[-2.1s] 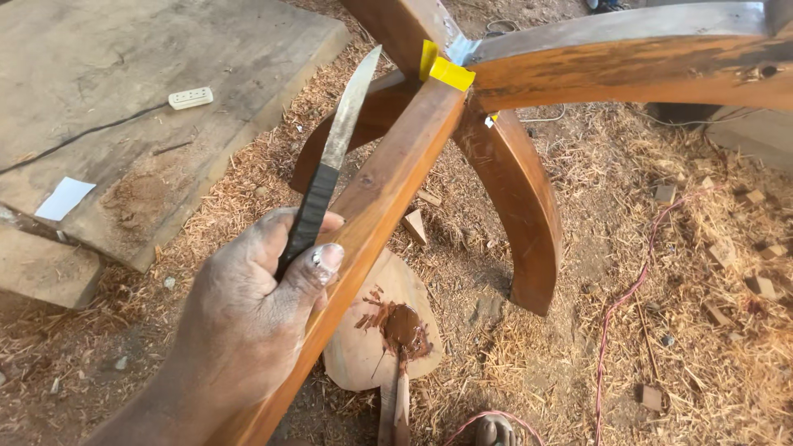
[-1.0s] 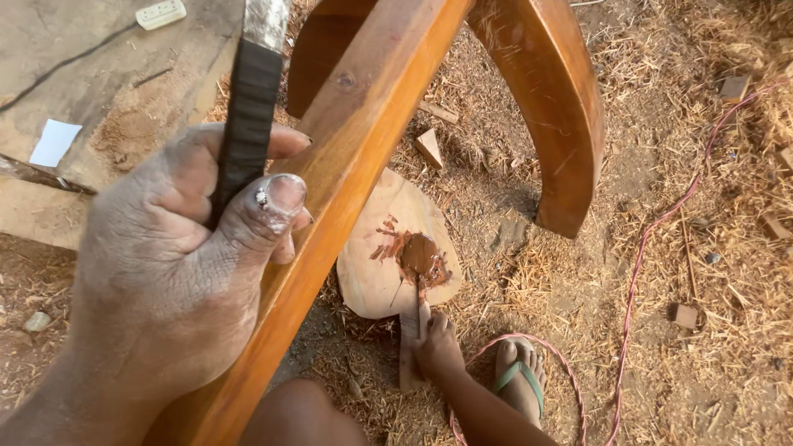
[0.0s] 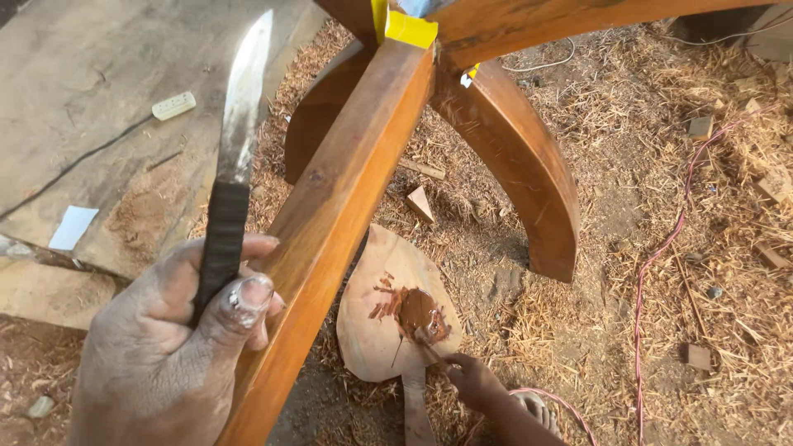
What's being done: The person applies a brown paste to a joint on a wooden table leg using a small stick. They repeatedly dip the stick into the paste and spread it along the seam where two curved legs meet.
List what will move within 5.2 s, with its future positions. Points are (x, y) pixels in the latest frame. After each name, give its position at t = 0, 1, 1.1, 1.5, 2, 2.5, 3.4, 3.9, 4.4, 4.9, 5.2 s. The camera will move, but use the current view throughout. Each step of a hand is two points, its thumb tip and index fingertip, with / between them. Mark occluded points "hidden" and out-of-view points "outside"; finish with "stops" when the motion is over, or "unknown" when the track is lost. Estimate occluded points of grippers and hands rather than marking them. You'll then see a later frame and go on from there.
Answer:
knife with black taped handle: (234, 171) (227, 178) (228, 180) (238, 182) (249, 180) (248, 177) (254, 182) (263, 183) stops
small flat wooden stick: (439, 359) (454, 118) (455, 119) (435, 106) (438, 115) (432, 111) (431, 116) (437, 109) (454, 130) (445, 119) (438, 114)
left hand: (262, 291)/(260, 258) (257, 288)/(248, 260) (259, 288)/(248, 259) (265, 285)/(255, 263) (268, 290)/(258, 261) (270, 284)/(259, 252) (271, 293)/(263, 260) (278, 292)/(268, 259) (269, 289)/(267, 259) (274, 290)/(265, 260) (269, 299)/(264, 261)
right hand: (451, 371)/(446, 364) (452, 152)/(455, 123) (450, 150)/(457, 121) (427, 138)/(449, 111) (429, 154)/(448, 128) (420, 138)/(441, 111) (427, 146)/(430, 120) (444, 124)/(432, 142) (462, 136)/(452, 159) (456, 125)/(447, 146) (446, 122)/(437, 137)

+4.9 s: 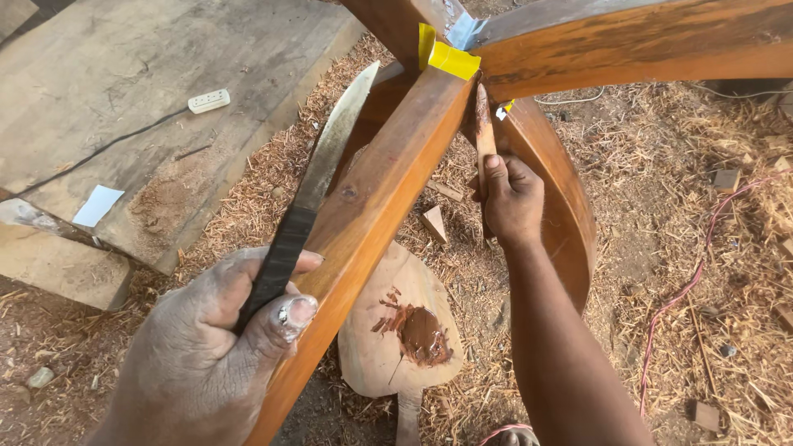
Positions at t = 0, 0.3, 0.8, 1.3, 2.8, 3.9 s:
knife with black taped handle: (307, 198) (303, 198) (310, 198) (290, 191) (303, 195) (305, 187)
small flat wooden stick: (487, 155) (478, 148) (471, 175) (447, 352) (485, 147) (491, 143)
left hand: (305, 308)/(298, 275) (298, 315)/(296, 275) (302, 303)/(306, 280) (303, 296)/(310, 264) (301, 308)/(297, 272) (302, 305)/(296, 266)
right hand: (492, 156)/(479, 175) (481, 151)/(471, 164) (472, 176)/(463, 195) (452, 360)/(452, 352) (475, 167)/(493, 136) (477, 173)/(504, 141)

